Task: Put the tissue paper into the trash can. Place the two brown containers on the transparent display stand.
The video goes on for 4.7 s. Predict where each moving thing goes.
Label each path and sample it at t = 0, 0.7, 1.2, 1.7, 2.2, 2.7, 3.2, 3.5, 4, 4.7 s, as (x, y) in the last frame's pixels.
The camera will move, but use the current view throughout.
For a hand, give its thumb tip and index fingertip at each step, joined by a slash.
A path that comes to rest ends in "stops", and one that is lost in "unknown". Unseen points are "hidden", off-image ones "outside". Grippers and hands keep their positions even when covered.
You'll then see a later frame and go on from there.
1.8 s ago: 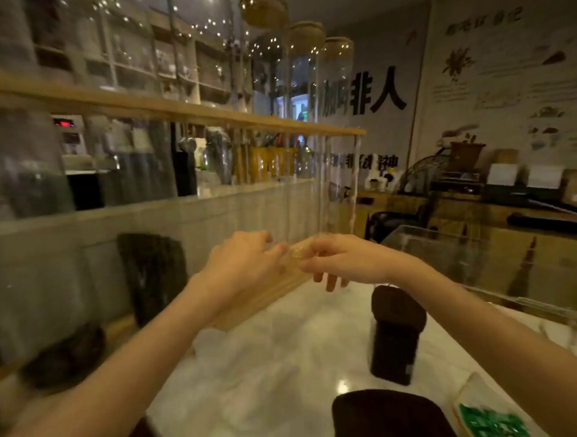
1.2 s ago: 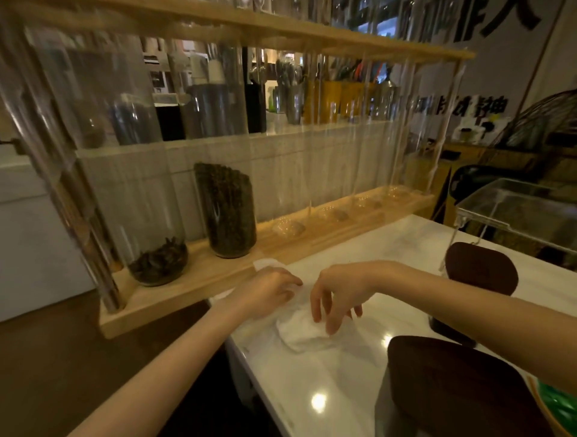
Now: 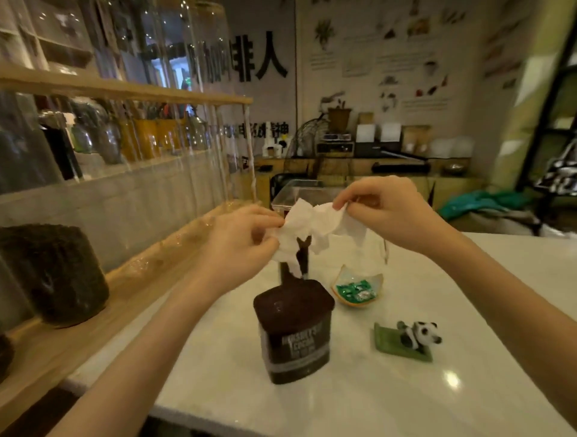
white tissue paper: (311, 230) outside outside outside outside outside outside hidden hidden hidden
brown Hershey's cocoa container: (295, 332) (295, 332) (295, 332) (295, 332) (295, 332) (295, 332) (295, 332) (295, 332) (297, 330) (292, 253)
left hand: (275, 231)/(289, 214) outside outside outside outside outside outside (352, 386)/(339, 331) (285, 372)/(275, 314) (283, 280)/(271, 244)
right hand: (346, 203)/(327, 208) outside outside outside outside outside outside (416, 370)/(403, 348) (315, 339)/(316, 312) (315, 246)/(315, 239)

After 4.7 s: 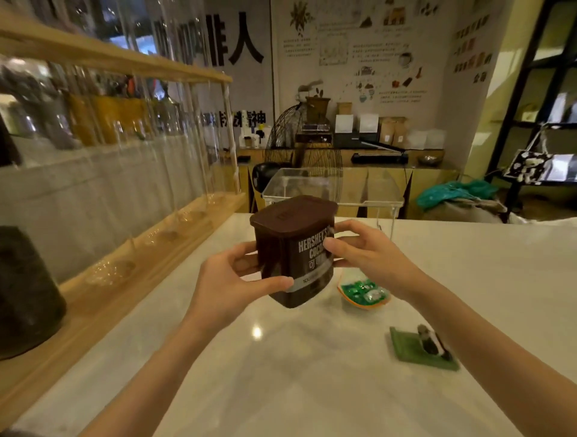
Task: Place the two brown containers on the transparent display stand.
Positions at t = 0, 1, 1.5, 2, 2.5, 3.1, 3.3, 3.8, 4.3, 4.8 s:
brown Hershey's cocoa container: (296, 250) (289, 154) (289, 161) (289, 160) stops
brown Hershey's cocoa container: (290, 242) (290, 242) (290, 242) (290, 242) (290, 242) (289, 253) (289, 254) (293, 198) (319, 158) (320, 167)
left hand: (289, 284)/(270, 240) (299, 162)/(278, 153) (298, 168)/(277, 160) (300, 167)/(276, 163) (294, 174)/(286, 163) (301, 267)/(278, 229) (292, 263)/(281, 231) (294, 208)/(290, 174) (317, 160)/(312, 144) (320, 161)/(311, 150)
right hand: (323, 241)/(322, 233) (307, 151)/(305, 149) (303, 169)/(303, 155) (301, 170)/(303, 161) (318, 200)/(310, 191) (298, 264)/(295, 237) (298, 264)/(293, 239) (303, 209)/(299, 182) (322, 161)/(325, 146) (324, 167)/(330, 156)

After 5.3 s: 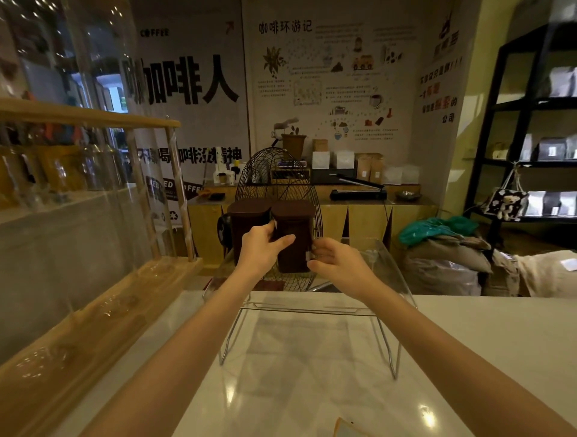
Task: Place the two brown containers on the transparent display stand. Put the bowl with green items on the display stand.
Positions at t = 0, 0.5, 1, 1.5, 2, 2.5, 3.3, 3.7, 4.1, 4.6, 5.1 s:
orange-rimmed bowl with green packets: (352, 430) (352, 430) (352, 430) (352, 430) outside (365, 400) (367, 247) (360, 252) (359, 248) stops
left hand: (294, 233)/(281, 218) (292, 230)/(277, 242) (289, 231)/(271, 238) outside/(368, 408) outside outside/(346, 431) (362, 249)/(359, 254) (357, 252)/(354, 258) (357, 249)/(355, 255) (355, 243)/(341, 244) (403, 333)/(392, 288)
right hand: (307, 260)/(307, 241) (304, 268)/(301, 243) (346, 302)/(337, 297) outside/(389, 429) outside (409, 381)/(394, 386) (388, 222)/(384, 223) (383, 231)/(375, 234) (380, 229)/(376, 228) (393, 245)/(383, 249) (468, 394)/(442, 358)

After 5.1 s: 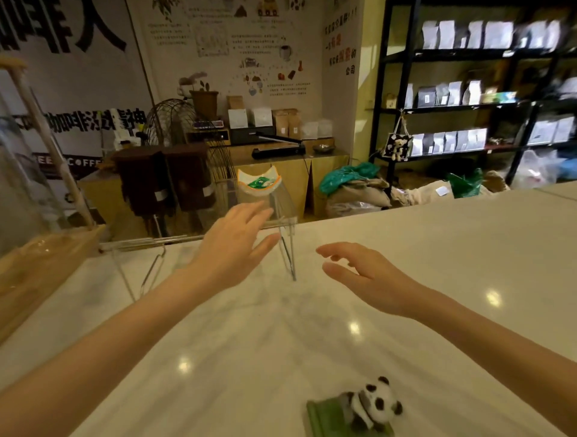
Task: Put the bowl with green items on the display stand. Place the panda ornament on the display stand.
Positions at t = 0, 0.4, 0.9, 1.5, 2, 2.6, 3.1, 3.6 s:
panda ornament on green base: (361, 410) (361, 410) (360, 416) (328, 346) (281, 207) (267, 193) (267, 194) (261, 187)
left hand: (279, 231)/(274, 202) (338, 417)/(337, 357) outside/(333, 420) (299, 376)/(309, 350) (254, 222)/(259, 207) (250, 208)/(253, 197) (251, 207)/(254, 198) (242, 178)/(238, 166)
right hand: (323, 260)/(312, 246) (367, 371)/(346, 365) (368, 425)/(351, 392) (334, 341)/(320, 319) (284, 201)/(284, 182) (270, 187)/(277, 173) (270, 186)/(278, 173) (284, 164)/(286, 146)

